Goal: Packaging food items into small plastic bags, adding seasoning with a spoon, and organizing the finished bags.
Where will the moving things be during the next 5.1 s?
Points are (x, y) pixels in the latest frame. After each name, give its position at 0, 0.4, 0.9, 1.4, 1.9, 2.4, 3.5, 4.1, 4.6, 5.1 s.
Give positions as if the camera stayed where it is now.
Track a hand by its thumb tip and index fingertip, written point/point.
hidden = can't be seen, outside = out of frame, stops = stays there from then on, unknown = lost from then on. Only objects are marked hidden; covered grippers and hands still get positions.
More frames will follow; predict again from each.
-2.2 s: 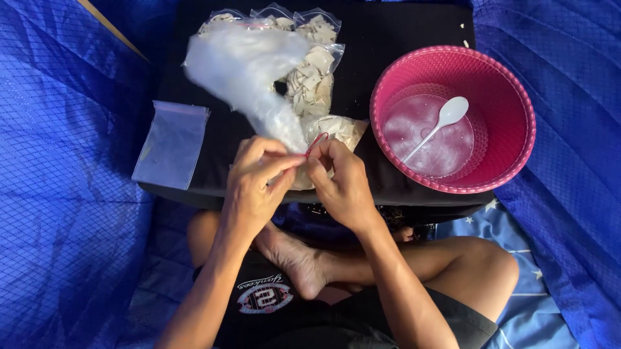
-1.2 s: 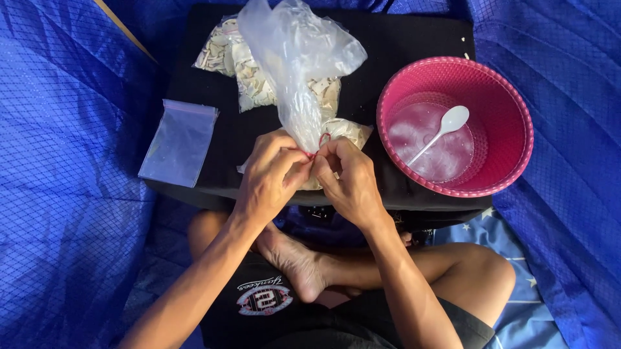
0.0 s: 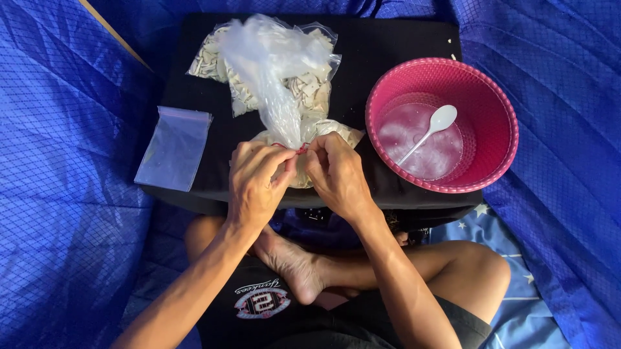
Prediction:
large clear plastic bag of chips: (288, 128) (289, 130) (286, 126) (293, 124) (286, 125) (278, 119) (273, 124) (277, 124) (296, 89) (298, 105)
red string tie: (300, 150) (297, 155) (300, 148) (294, 149) (288, 149) (288, 149) (284, 153) (294, 144) (287, 118) (280, 126)
left hand: (294, 154)/(297, 157) (291, 160)/(287, 162) (295, 157)/(299, 154) (291, 150)/(286, 153) (282, 150)/(276, 149) (277, 134)/(275, 133) (278, 158)/(262, 161) (287, 152)/(272, 149) (279, 125)/(283, 118) (276, 143)/(282, 145)
right hand: (309, 152)/(311, 156) (308, 150)/(310, 151) (308, 147)/(309, 152) (300, 151)/(302, 154) (299, 154)/(297, 148) (297, 161)/(302, 158) (295, 154)/(295, 154) (322, 119)/(323, 122) (316, 96)/(306, 110) (323, 68)/(292, 78)

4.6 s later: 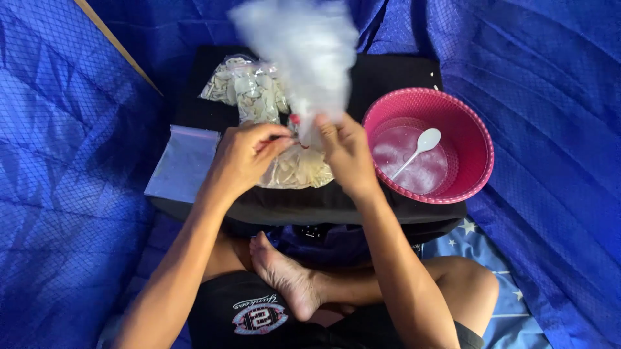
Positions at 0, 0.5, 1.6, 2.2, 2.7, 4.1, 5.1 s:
large clear plastic bag of chips: (307, 111) (309, 124) (261, 122) (272, 132) (299, 135) (301, 134) (311, 137)
red string tie: (298, 136) (280, 148) (250, 154) (256, 157) (270, 167) (266, 162) (242, 145)
left hand: (290, 142)/(294, 136) (290, 156)/(293, 158) (259, 132)/(261, 137) (267, 134)/(263, 145) (272, 172)/(273, 153) (278, 168)/(265, 164) (245, 148)/(247, 140)
right hand: (323, 118)/(314, 130) (332, 94)/(305, 102) (267, 164)/(271, 144) (285, 151)/(284, 155) (300, 145)/(294, 148) (288, 138)/(290, 150) (325, 123)/(313, 126)

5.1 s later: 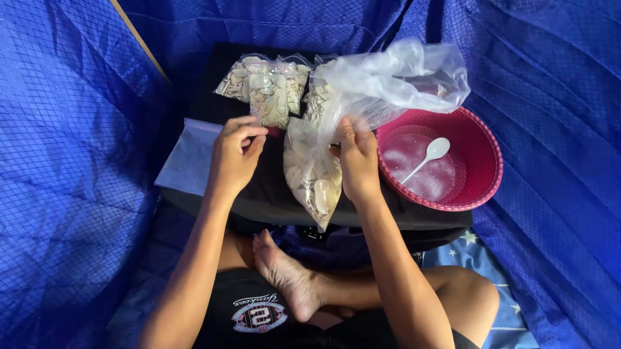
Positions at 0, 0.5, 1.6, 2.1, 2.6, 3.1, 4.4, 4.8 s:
large clear plastic bag of chips: (330, 131) (335, 131) (316, 115) (330, 115) (334, 109) (337, 119) (314, 102) (316, 104)
red string tie: (270, 132) (236, 156) (236, 156) (236, 156) (236, 156) hidden hidden hidden
left hand: (264, 138)/(266, 130) (315, 168)/(297, 168) (269, 130)/(257, 130) (213, 116)/(222, 104) (282, 140)/(268, 131) (250, 136)/(257, 134) (281, 86)/(265, 90) (284, 117)/(282, 125)
right hand: (346, 117)/(333, 120) (337, 128)/(315, 135) (375, 120)/(358, 130) (392, 106)/(370, 108) (389, 96)/(406, 77) (422, 109)/(428, 105) (345, 102)/(373, 72) (361, 99)/(352, 107)

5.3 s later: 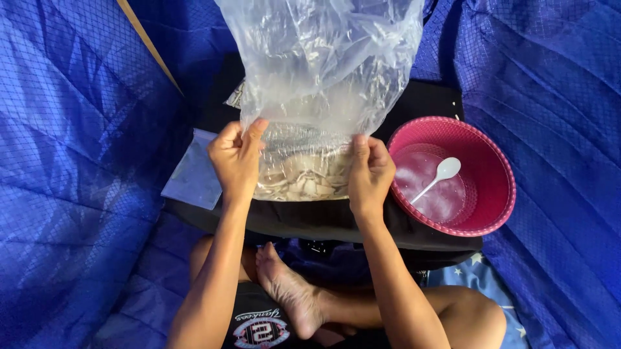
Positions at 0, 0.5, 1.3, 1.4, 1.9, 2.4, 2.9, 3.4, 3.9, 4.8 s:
large clear plastic bag of chips: (315, 111) (308, 117) (304, 117) (307, 118) (343, 121) (350, 104) (345, 109) (330, 130) (324, 144) (318, 146)
red string tie: hidden hidden hidden hidden (250, 177) (261, 170) (246, 164) (224, 152) stops
left hand: (262, 123)/(259, 135) (255, 122)/(254, 134) (243, 142)/(252, 131) (248, 148)/(255, 140) (246, 185)/(241, 174) (250, 188)/(251, 186) (241, 174)/(244, 163) (288, 169)/(252, 118) (295, 150)/(289, 142) (293, 147)/(288, 144)
right hand: (360, 137)/(350, 144) (347, 142)/(344, 156) (352, 163)/(367, 138) (354, 165)/(369, 138) (364, 158)/(353, 169) (409, 139)/(392, 154) (384, 142)/(366, 154) (369, 159)/(362, 147) (370, 155)/(358, 155) (368, 154)/(355, 157)

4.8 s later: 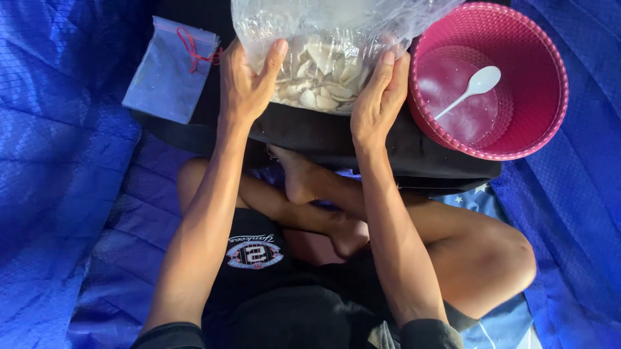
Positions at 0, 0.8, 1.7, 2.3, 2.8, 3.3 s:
large clear plastic bag of chips: (320, 44) (325, 37) (324, 32) outside outside outside
left hand: (284, 45)/(277, 40) (283, 43)/(278, 41) (282, 46)/(275, 41) (290, 56)/(268, 35) (250, 16)/(252, 52) outside/(283, 4)
right hand: (391, 57)/(371, 62) (385, 53)/(371, 42) (380, 60)/(374, 38) (379, 53)/(366, 60) (388, 68)/(380, 50) (392, 9)/(387, 13)

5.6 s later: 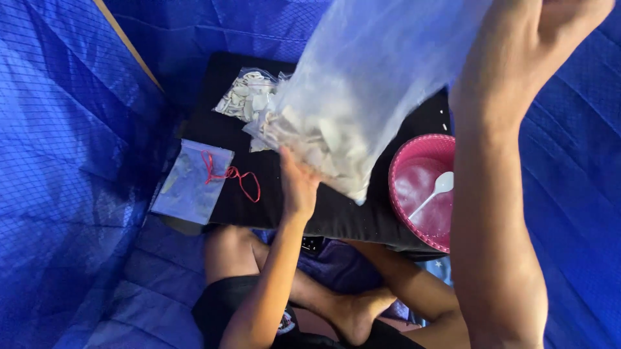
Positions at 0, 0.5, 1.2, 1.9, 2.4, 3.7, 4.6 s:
large clear plastic bag of chips: (349, 102) (325, 109) (451, 95) (468, 110) stops
red string tie: (231, 174) (231, 174) (231, 174) (240, 178) (305, 171) (404, 199) (388, 213)
small filled zip bag of chips: hidden hidden (346, 154) (346, 154) (346, 154) (346, 154) (359, 112)
left hand: (281, 151)/(305, 138) (227, 136)/(221, 135) (377, 61)/(354, 59) (234, 178)/(241, 164) (302, 162)/(308, 154) (401, 167)/(388, 146) (345, 132)/(329, 88)
right hand: outside (480, 43)/(471, 75) outside (539, 110)/(561, 119) (298, 191)/(333, 130) (457, 160)/(433, 143) (393, 134)/(390, 127)

